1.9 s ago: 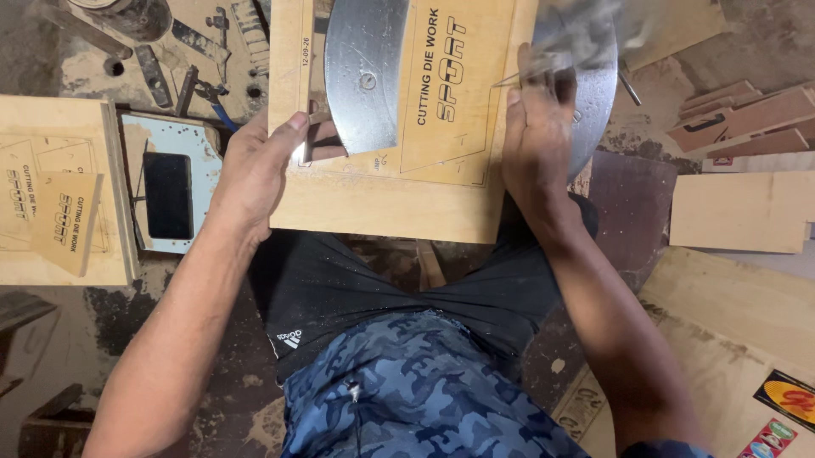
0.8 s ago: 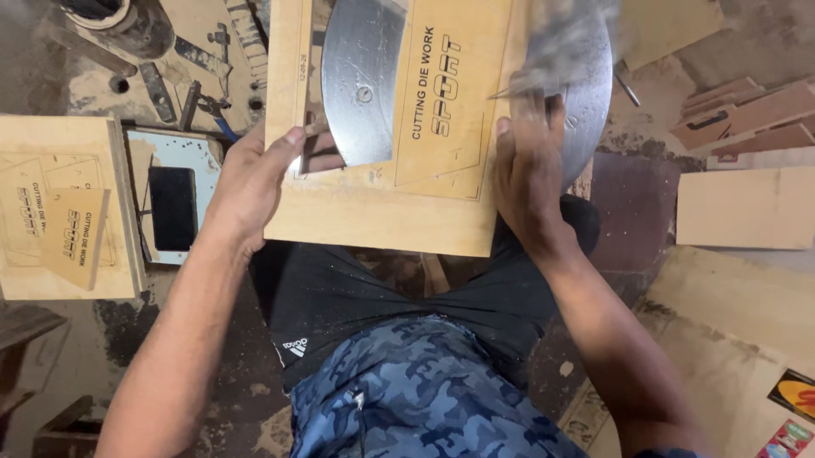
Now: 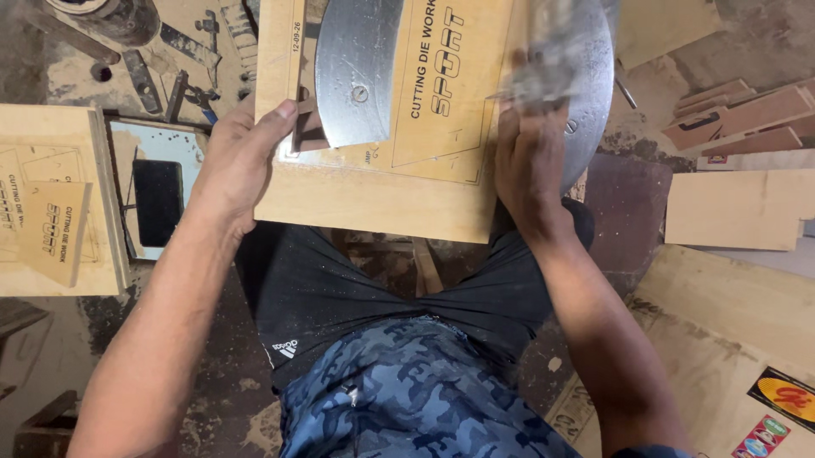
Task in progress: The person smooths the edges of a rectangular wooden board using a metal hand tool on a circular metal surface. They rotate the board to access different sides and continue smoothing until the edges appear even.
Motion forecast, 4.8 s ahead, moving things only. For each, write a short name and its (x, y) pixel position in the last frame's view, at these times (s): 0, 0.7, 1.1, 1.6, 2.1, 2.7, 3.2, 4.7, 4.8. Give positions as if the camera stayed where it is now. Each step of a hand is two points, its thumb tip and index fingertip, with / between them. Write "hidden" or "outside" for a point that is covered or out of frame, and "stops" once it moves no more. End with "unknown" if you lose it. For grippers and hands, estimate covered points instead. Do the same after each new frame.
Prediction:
plywood board with trapezoid cutouts: (395, 74) (392, 67) (397, 63) (393, 61) (388, 49) (385, 44) (390, 41) (374, 131) (376, 135)
trapezoid plywood piece printed SPORT: (446, 66) (443, 57) (449, 54) (444, 52) (441, 41) (440, 37) (445, 34) (400, 93) (400, 96)
left hand: (290, 106)/(306, 96) (286, 100)/(304, 85) (288, 96)/(302, 81) (285, 91)/(302, 80) (279, 87)/(299, 76) (278, 79)/(295, 69) (281, 75)/(299, 64) (242, 62)/(209, 19) (240, 81)/(212, 55)
right hand: (520, 109)/(506, 82) (509, 103)/(505, 80) (513, 103)/(510, 90) (509, 98)/(509, 69) (521, 88)/(506, 64) (510, 72)/(515, 23) (523, 66)/(532, 62) (521, 121)/(521, 117) (521, 111)/(528, 114)

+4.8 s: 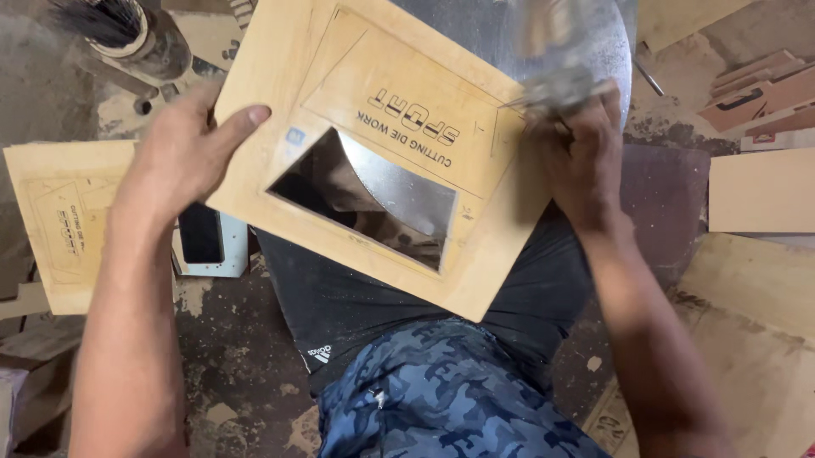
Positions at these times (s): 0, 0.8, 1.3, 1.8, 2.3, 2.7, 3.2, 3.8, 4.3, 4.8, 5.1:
plywood board with trapezoid cutouts: (391, 150) (392, 154) (387, 153) (387, 149) (389, 146) (385, 140) (386, 139) (388, 136) (363, 136) (366, 126) (367, 126)
trapezoid plywood piece printed SPORT: (413, 112) (409, 117) (407, 117) (410, 110) (410, 108) (405, 98) (408, 100) (410, 96) (409, 87) stops
left hand: (265, 111)/(239, 89) (260, 116)/(243, 111) (258, 115)/(244, 112) (258, 112)/(245, 108) (260, 106)/(246, 108) (254, 103)/(244, 104) (256, 101)/(244, 101) (260, 95)/(240, 94) (445, 193)/(470, 116) (452, 169)/(478, 103) (455, 170)/(482, 104)
right hand: (533, 116)/(540, 119) (535, 112)/(529, 109) (534, 108)/(524, 102) (543, 103)/(541, 98) (540, 90)/(538, 79) (540, 86)/(546, 58) (530, 84)/(531, 94) (591, 95)/(556, 75) (536, 88)/(544, 55) (543, 84)/(537, 81) (531, 89)/(549, 63)

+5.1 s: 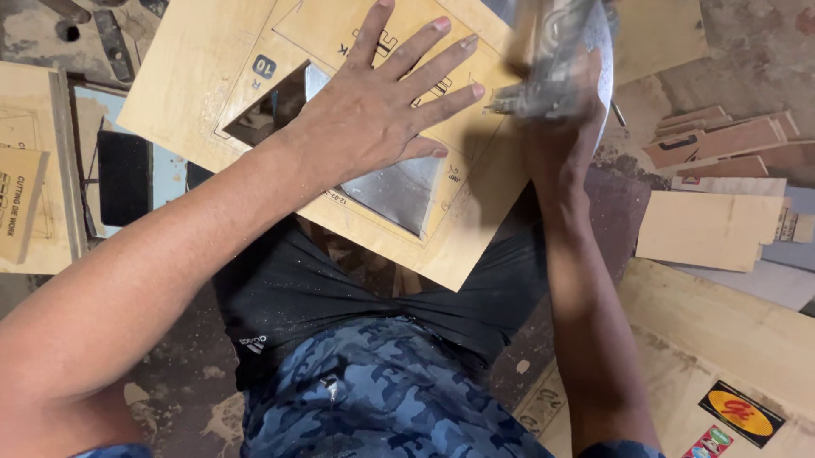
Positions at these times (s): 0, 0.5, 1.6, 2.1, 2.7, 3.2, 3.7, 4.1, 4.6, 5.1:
plywood board with trapezoid cutouts: (352, 94) (358, 88) (366, 98) (383, 87) (408, 58) (482, 31) (418, 37) outside (519, 7) outside
trapezoid plywood piece printed SPORT: (401, 59) (401, 54) (403, 60) (421, 34) (441, 17) outside (39, 137) outside stops
left hand: (440, 158)/(481, 93) (442, 153)/(484, 86) (446, 155)/(486, 86) outside outside (98, 66)/(63, 53) outside (447, 203)/(401, 113) (438, 195)/(481, 69) (442, 187)/(486, 71)
right hand: (525, 89)/(546, 66) (536, 72)/(557, 59) (601, 63)/(603, 44) (527, 128)/(526, 118) (514, 217)/(484, 212) (486, 234)/(476, 209) (347, 186)/(328, 166) (446, 119)/(451, 96) (543, 139)/(548, 126) (500, 130)/(564, 74)

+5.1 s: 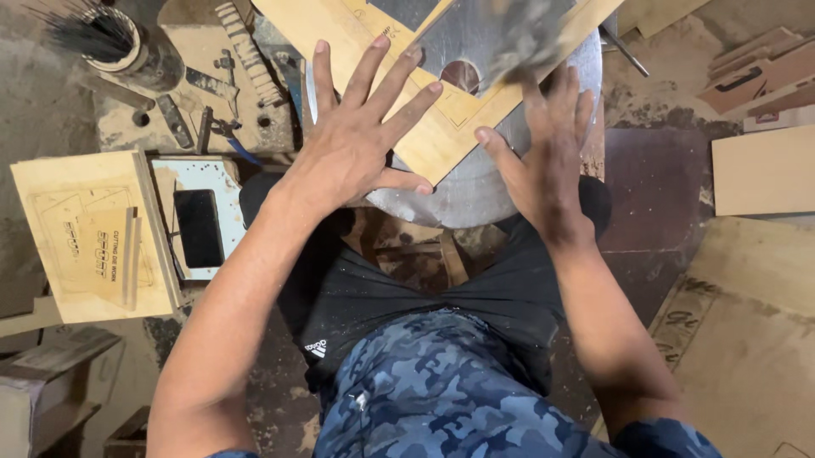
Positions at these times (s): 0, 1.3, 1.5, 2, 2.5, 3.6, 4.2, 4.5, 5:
plywood board with trapezoid cutouts: (436, 15) (410, 20) (410, 23) (403, 27) (399, 37) (360, 49) (358, 37) (362, 38) (353, 42)
left hand: (425, 198)/(437, 83) (423, 190)/(431, 69) (422, 191)/(431, 70) (417, 191)/(429, 73) (421, 188)/(428, 73) (418, 187)/(415, 109) (428, 185)/(421, 114) (426, 183)/(424, 109) (433, 179)/(421, 107)
right hand: (475, 131)/(522, 63) (470, 117)/(502, 66) (469, 117)/(507, 59) (466, 119)/(501, 71) (448, 140)/(504, 74) (471, 126)/(485, 86) (479, 123)/(479, 93) (480, 119)/(485, 91) (468, 131)/(482, 88)

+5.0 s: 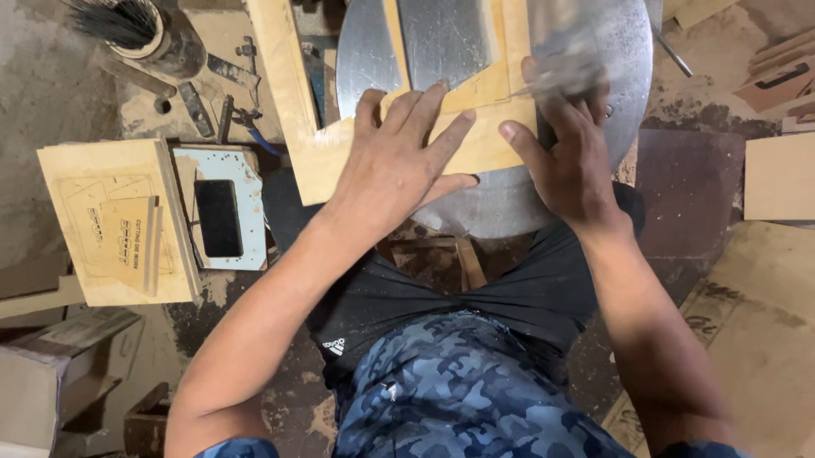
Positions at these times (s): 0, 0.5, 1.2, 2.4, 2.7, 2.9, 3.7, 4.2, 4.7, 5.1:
plywood board with trapezoid cutouts: (395, 38) (358, 96) (380, 193) (378, 185) (355, 149) (359, 62) (466, 43) (425, 21) (498, 23) (507, 33)
right hand: (509, 134)/(526, 89) (523, 127)/(515, 103) (538, 96)/(531, 103) (537, 91)/(534, 103) (534, 113)/(531, 116) (534, 141)/(514, 106) (498, 221)/(486, 195) (524, 178)/(536, 143) (500, 183)/(561, 111) (496, 180)/(556, 104)

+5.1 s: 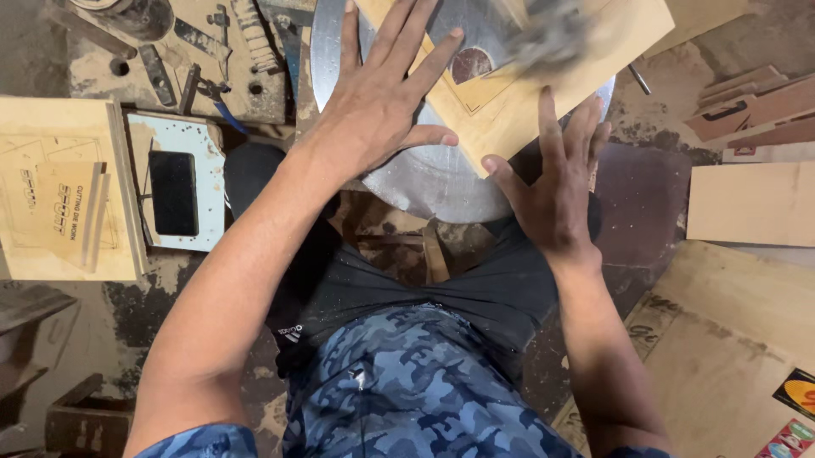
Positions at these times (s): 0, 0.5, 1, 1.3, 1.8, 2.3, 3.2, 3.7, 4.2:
plywood board with trapezoid cutouts: (509, 13) (520, 6) (519, 1) (512, 1) (515, 0) outside outside outside (343, 26)
left hand: (452, 148)/(457, 33) (455, 134)/(462, 16) (458, 131)/(465, 12) (453, 132)/(467, 11) (458, 128)/(457, 8) (436, 132)/(431, 71) (432, 135)/(428, 77) (435, 128)/(431, 70) unknown
right hand: (485, 164)/(550, 91) (484, 152)/(555, 85) (485, 149)/(551, 80) (483, 150)/(552, 87) (490, 143)/(549, 83) (524, 112)/(535, 89) (516, 108)/(527, 104) (493, 101)/(525, 63) (494, 100)/(511, 72)

